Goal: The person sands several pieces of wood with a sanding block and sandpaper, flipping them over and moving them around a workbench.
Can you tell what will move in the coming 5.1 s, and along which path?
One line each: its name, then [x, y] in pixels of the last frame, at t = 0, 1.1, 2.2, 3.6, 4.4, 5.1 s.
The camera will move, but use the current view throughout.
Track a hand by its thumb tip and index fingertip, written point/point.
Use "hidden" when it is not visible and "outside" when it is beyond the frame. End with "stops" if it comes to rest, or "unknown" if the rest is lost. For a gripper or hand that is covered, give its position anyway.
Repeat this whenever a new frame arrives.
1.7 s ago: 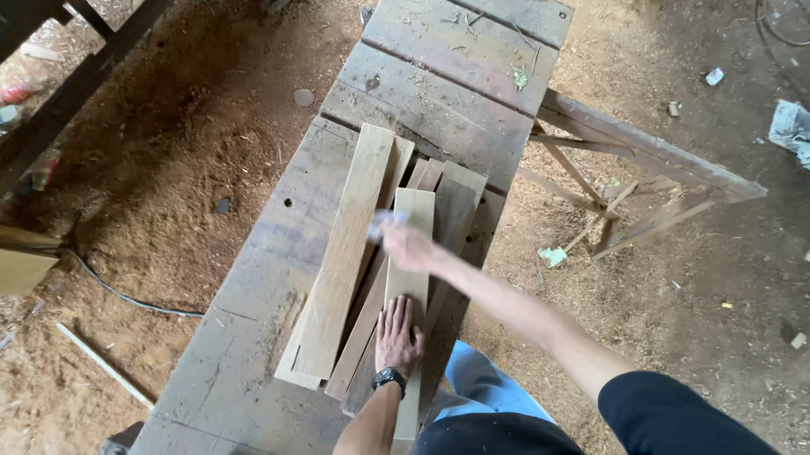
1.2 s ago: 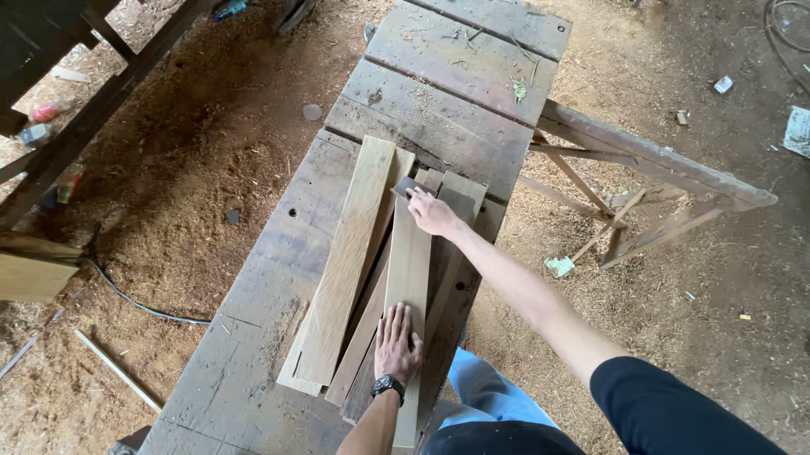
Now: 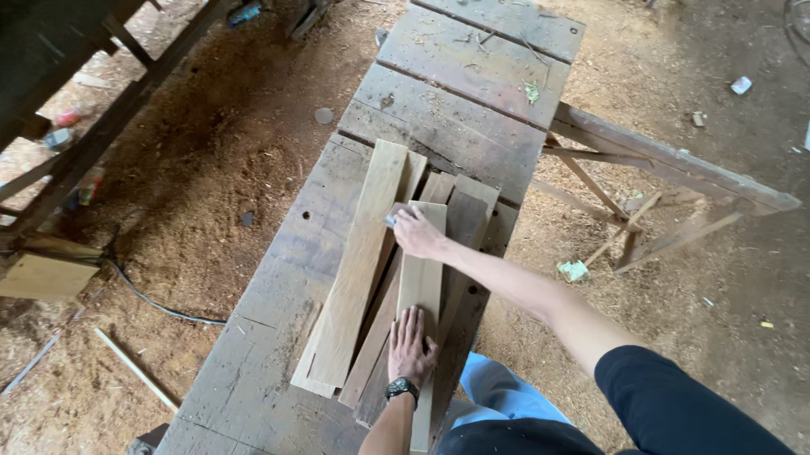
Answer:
folded sandpaper piece: [397, 215] [406, 200] [405, 214] [405, 255] [415, 282] [424, 270]
right hand: [398, 230]/[400, 218] [404, 222]/[404, 213] [400, 237]/[403, 233] [411, 284]/[414, 295] [411, 303]/[422, 312] [413, 283]/[415, 281]

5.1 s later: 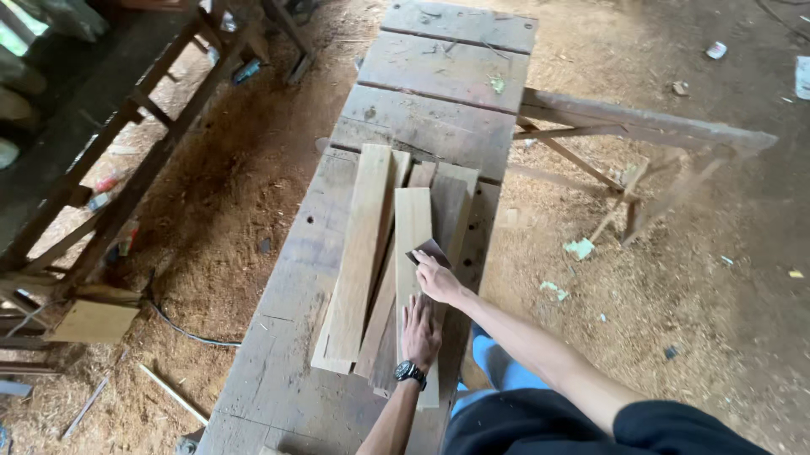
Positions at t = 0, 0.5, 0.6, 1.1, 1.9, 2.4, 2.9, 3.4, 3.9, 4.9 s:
folded sandpaper piece: [428, 254] [444, 268] [443, 258] [432, 260] [431, 257] [435, 270] [424, 251] [426, 235] [421, 190] [436, 211]
pale smooth wooden plank: [416, 291] [426, 293] [427, 294] [417, 292] [422, 296] [426, 299] [428, 294] [432, 291] [427, 288] [447, 281]
left hand: [433, 318]/[425, 292] [445, 325]/[436, 301] [444, 328]/[438, 298] [437, 333]/[428, 298] [440, 337]/[432, 302] [447, 334]/[437, 300] [448, 331]/[440, 298] [450, 336]/[442, 302] [444, 333]/[437, 298] [467, 328]/[459, 295]
right hand: [418, 266]/[420, 266] [433, 291]/[435, 292] [437, 276]/[440, 284] [431, 282]/[433, 283] [437, 273]/[427, 274] [435, 294]/[439, 299] [430, 263]/[413, 255] [430, 253]/[433, 259] [414, 207]/[413, 212] [433, 233]/[437, 233]

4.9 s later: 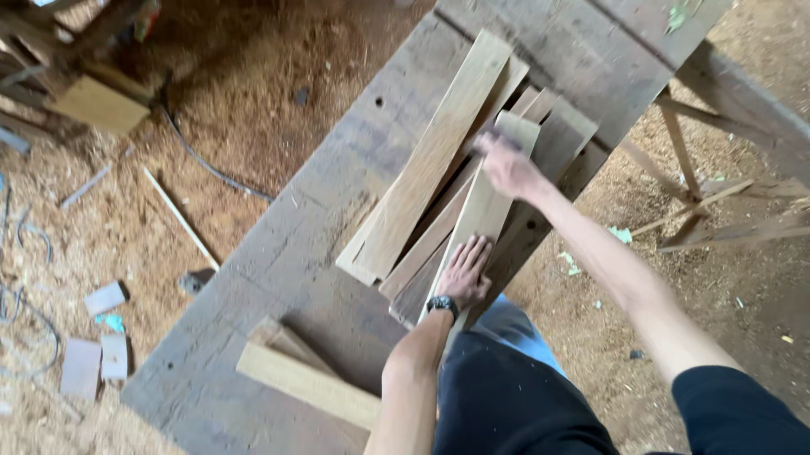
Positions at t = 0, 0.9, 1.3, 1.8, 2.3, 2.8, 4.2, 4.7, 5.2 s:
folded sandpaper piece: [494, 142] [474, 202] [498, 125] [515, 102] [497, 138] [470, 190] [478, 145] [474, 153] [464, 165]
right hand: [482, 168]/[485, 167] [476, 221]/[486, 226] [496, 149]/[504, 161] [501, 131]/[508, 146] [488, 167]/[487, 166] [475, 209]/[472, 207] [466, 178]/[471, 186] [460, 184]/[472, 191] [454, 194]/[462, 200]

